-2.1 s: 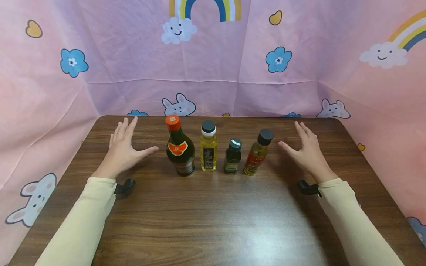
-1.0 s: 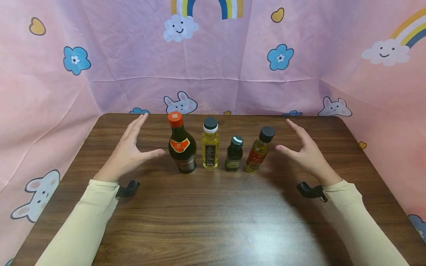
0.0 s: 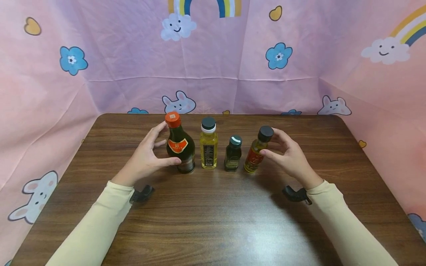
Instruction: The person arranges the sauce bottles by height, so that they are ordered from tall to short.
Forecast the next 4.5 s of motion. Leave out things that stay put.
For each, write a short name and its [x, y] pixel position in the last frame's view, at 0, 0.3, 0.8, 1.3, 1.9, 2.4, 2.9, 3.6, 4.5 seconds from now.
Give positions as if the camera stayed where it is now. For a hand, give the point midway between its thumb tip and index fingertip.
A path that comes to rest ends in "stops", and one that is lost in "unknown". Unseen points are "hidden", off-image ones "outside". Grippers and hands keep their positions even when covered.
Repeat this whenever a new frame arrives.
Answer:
tall dark bottle with red cap: [180, 145] [180, 145] [181, 144] [181, 144] [181, 144] [181, 144] [182, 146] [170, 138] [178, 110]
left hand: [168, 140] [174, 142] [177, 146] [177, 146] [176, 147] [177, 145] [177, 146] [165, 137] [172, 110]

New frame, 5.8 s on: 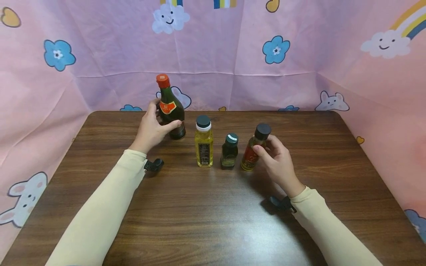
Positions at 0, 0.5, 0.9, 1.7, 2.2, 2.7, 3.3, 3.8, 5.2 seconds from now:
clear yellow oil bottle with black label: [204, 143] [204, 143] [204, 143] [204, 143] [204, 143] [204, 143] [204, 144] [201, 134] [202, 120]
left hand: [165, 109] [157, 107] [157, 120] [196, 141] [195, 140] [196, 141] [196, 140] [193, 131] [195, 114]

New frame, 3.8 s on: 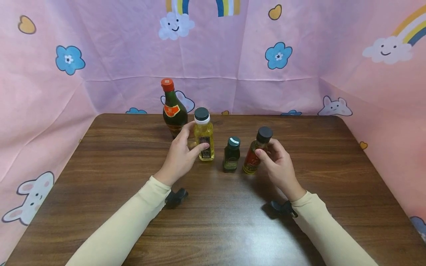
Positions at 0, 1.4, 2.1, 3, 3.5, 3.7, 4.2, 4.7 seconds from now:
clear yellow oil bottle with black label: [204, 137] [206, 123] stops
oil bottle with red label and black cap: [256, 151] [256, 152] [256, 151] [255, 151] [256, 151] [255, 151] [256, 151] [269, 142]
left hand: [196, 133] [199, 117] stops
right hand: [250, 146] [250, 146] [251, 146] [251, 145] [251, 145] [251, 145] [252, 145] [265, 135]

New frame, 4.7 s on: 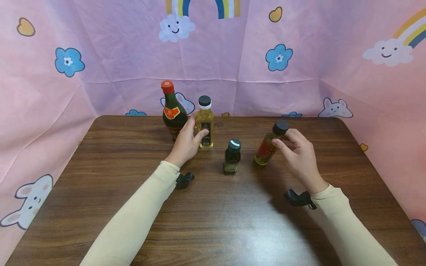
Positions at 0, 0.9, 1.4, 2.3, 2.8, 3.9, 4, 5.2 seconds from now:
oil bottle with red label and black cap: [270, 144] [237, 125] [233, 126] stops
right hand: [266, 137] [231, 118] [226, 118] [232, 117] [239, 137] [223, 150] stops

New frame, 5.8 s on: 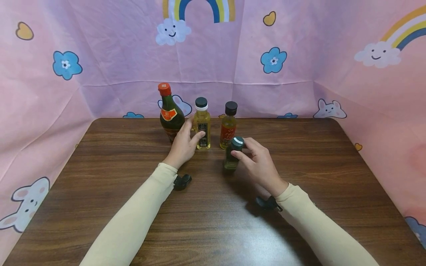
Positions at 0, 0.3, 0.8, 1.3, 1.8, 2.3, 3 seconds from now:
small dark green bottle: [234, 154] [242, 151] [254, 143] [258, 135] [255, 132] stops
right hand: [225, 148] [234, 145] [246, 137] [253, 127] [247, 124] stops

